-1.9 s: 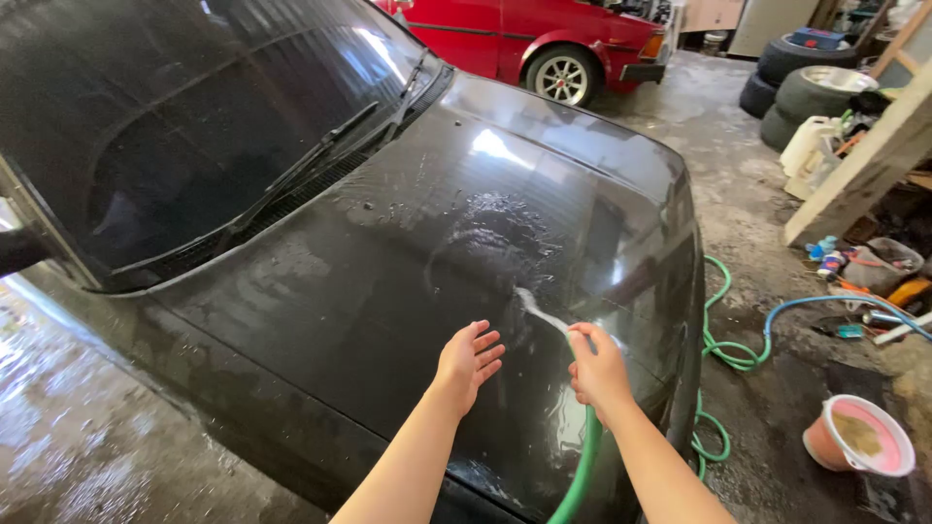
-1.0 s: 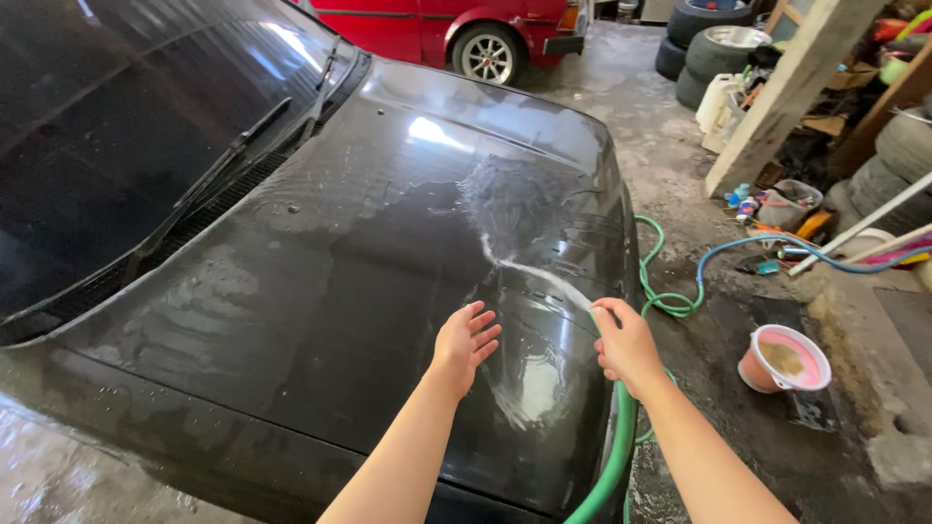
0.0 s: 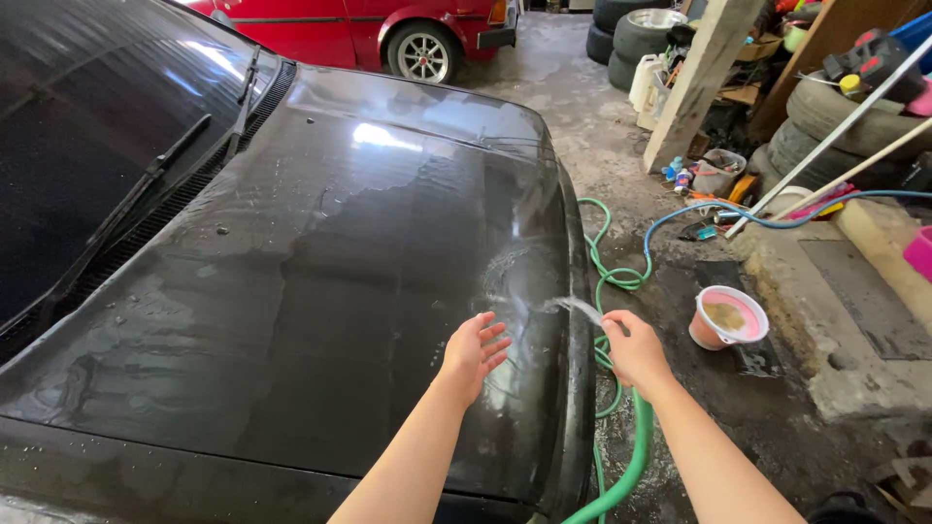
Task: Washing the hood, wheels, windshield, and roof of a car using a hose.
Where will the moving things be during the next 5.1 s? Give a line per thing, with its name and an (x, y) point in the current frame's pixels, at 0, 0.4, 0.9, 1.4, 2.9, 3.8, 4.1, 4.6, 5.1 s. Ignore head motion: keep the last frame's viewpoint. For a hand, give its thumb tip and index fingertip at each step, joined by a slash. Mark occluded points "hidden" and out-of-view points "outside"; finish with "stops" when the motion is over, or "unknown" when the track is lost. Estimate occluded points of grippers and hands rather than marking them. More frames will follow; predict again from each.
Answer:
green garden hose: (642, 434) (628, 432) (603, 413) (553, 408) (535, 391) (530, 388) (537, 385) (541, 386) (506, 407)
left hand: (480, 318)/(490, 315) (476, 315)/(487, 311) (460, 306)/(472, 299) (408, 308)/(418, 294) (378, 316)/(386, 299) (370, 320)/(378, 304) (381, 314)/(387, 298) (386, 311)/(394, 296) (347, 328)/(351, 312)
right hand: (606, 324)/(601, 324) (587, 318)/(582, 317) (584, 295)/(579, 294) (527, 288)/(522, 287) (486, 269)/(481, 269) (481, 271)/(480, 260) (492, 269)/(492, 263) (499, 270)/(499, 265) (434, 295)/(432, 294)

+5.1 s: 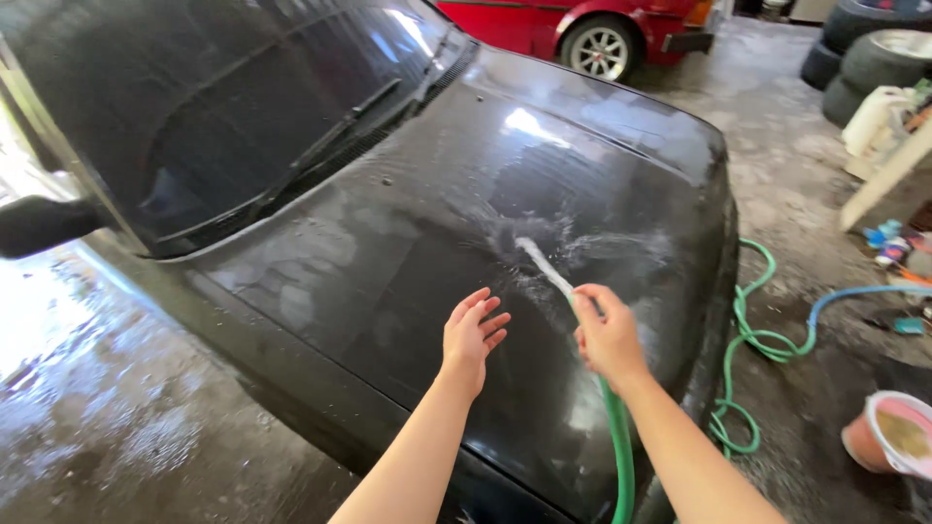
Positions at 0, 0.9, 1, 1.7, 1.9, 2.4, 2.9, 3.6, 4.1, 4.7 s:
green garden hose: (620, 434) outside outside outside outside outside outside outside outside outside
left hand: (480, 304)/(486, 290) (195, 449)/(214, 425) (169, 470)/(192, 445) outside/(283, 498) (329, 517)/(348, 495) outside/(443, 521) outside outside/(477, 512) outside/(522, 504) outside/(576, 520)
right hand: (575, 299)/(571, 296) (228, 488)/(239, 479) (192, 516)/(203, 506) (380, 511)/(384, 505) outside outside outside outside outside outside

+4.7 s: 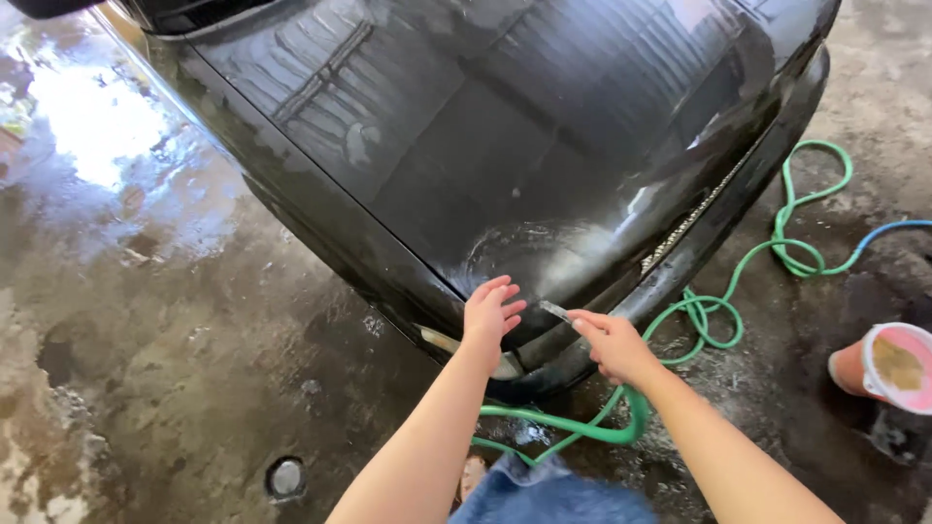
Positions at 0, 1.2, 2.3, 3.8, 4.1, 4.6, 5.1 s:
green garden hose: (632, 428) (736, 358) (839, 154) (816, 129) (856, 84) (851, 47) (838, 45)
left hand: (501, 289)/(508, 277) (597, 278)/(591, 266) (700, 132)/(689, 127) (674, 89)/(665, 89) (708, 61)/(700, 60) (725, 42)/(716, 42) (711, 41)/(704, 42)
right hand: (579, 326)/(566, 317) (649, 276)/(624, 273) (799, 77)/(777, 79) (766, 68)/(745, 76) (805, 28)/(785, 37) (784, 0)/(759, 7) outside

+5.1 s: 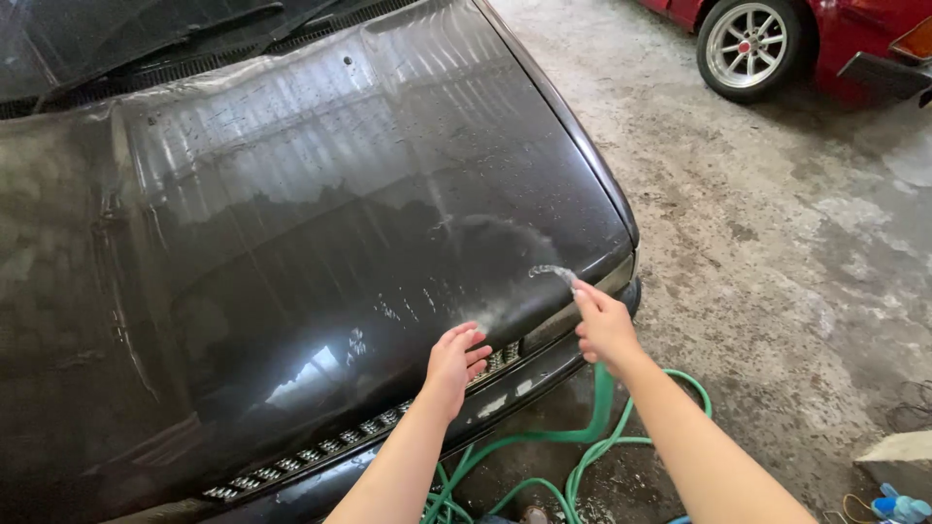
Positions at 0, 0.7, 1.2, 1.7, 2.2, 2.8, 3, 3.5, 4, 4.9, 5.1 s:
green garden hose: (600, 413) (640, 463) (603, 462) (620, 457) (620, 430) (637, 385) (631, 353) (706, 239) (725, 168) (603, 166) (594, 146)
left hand: (467, 333)/(476, 325) (480, 350)/(487, 343) (488, 351)/(494, 343) (491, 347)/(498, 340) (531, 308)/(539, 300) (551, 282)/(556, 277) (555, 258)/(559, 253) (558, 208)/(555, 204) (558, 183)/(549, 179) (471, 174)/(461, 172) (471, 175)/(461, 174)
right hand: (579, 294)/(570, 281) (605, 354)/(597, 343) (546, 355)/(536, 342) (585, 346)/(574, 334) (590, 303)/(573, 293) (603, 289)/(590, 287) (593, 269)/(577, 270) (642, 180)/(624, 189) (648, 119)/(626, 131) (534, 125)/(522, 138) (529, 107)/(515, 118)

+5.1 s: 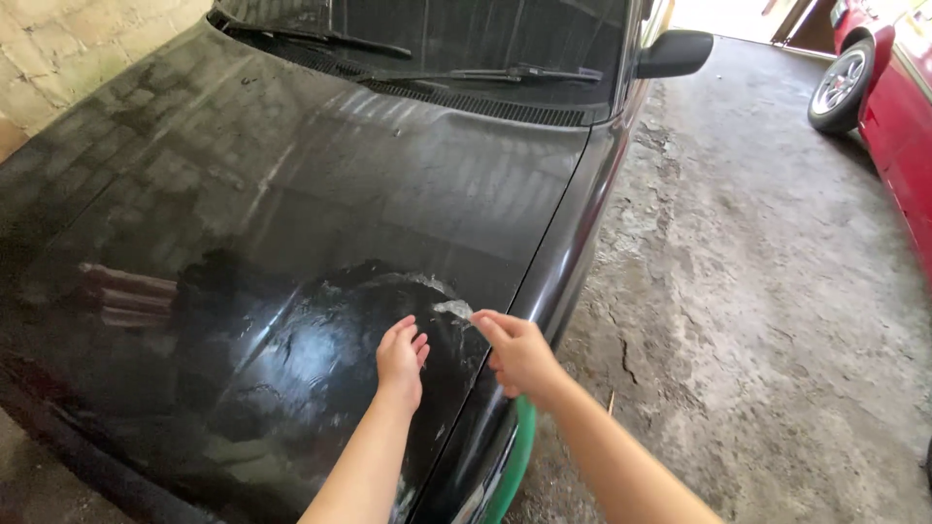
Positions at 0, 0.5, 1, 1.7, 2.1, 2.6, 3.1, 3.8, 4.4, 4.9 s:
green garden hose: (523, 440) (567, 355) (524, 392) (519, 400) (492, 407) (475, 412) (471, 420) (509, 405) (588, 462) (623, 513)
left hand: (409, 327)/(412, 316) (427, 279)/(429, 269) (460, 230)/(475, 229) (446, 280)/(442, 272) (394, 270)/(387, 262) (363, 280)/(353, 272) (359, 287)/(354, 278) (353, 298)/(355, 286) (458, 322)/(463, 313) (476, 347)/(481, 337)
right hand: (484, 322)/(471, 318) (532, 218)/(521, 213) (492, 271)/(478, 259) (477, 273)/(473, 274) (441, 285)/(437, 288) (425, 286)/(422, 288) (404, 297)/(402, 299) (503, 267)/(502, 266) (566, 338)/(562, 337) (584, 383)/(578, 379)

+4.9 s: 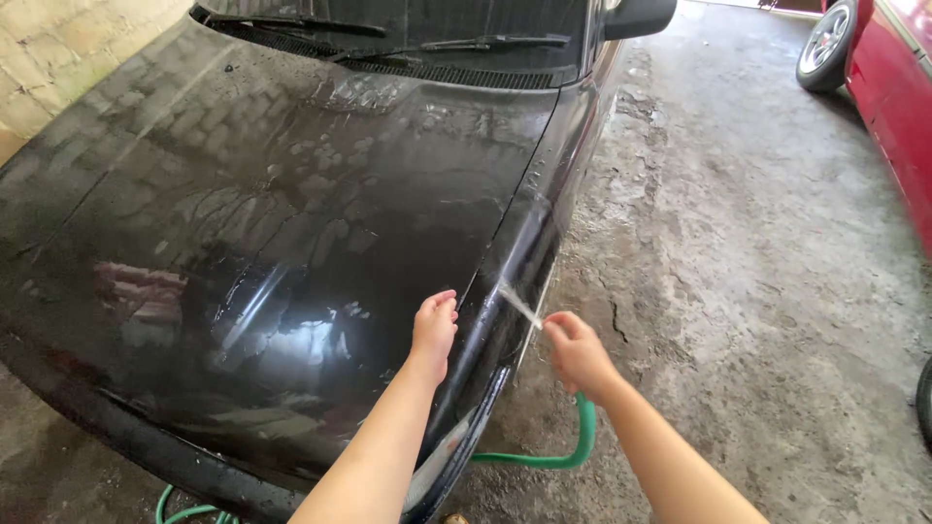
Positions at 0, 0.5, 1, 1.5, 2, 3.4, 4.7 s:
green garden hose: (585, 437) (643, 500) (663, 522) (653, 514) (671, 444) (750, 314) (772, 323)
left hand: (451, 301)/(456, 293) (519, 345)/(520, 335) (534, 363)/(534, 353) (516, 339)/(516, 330) (556, 311)/(556, 305) (601, 269)/(598, 266) (634, 277)/(624, 273)
right hand: (549, 325)/(545, 323) (599, 379)/(594, 379) (627, 401)/(622, 401) (575, 410)/(571, 409) (624, 346)/(619, 350) (682, 265)/(674, 269) (705, 276)/(697, 279)

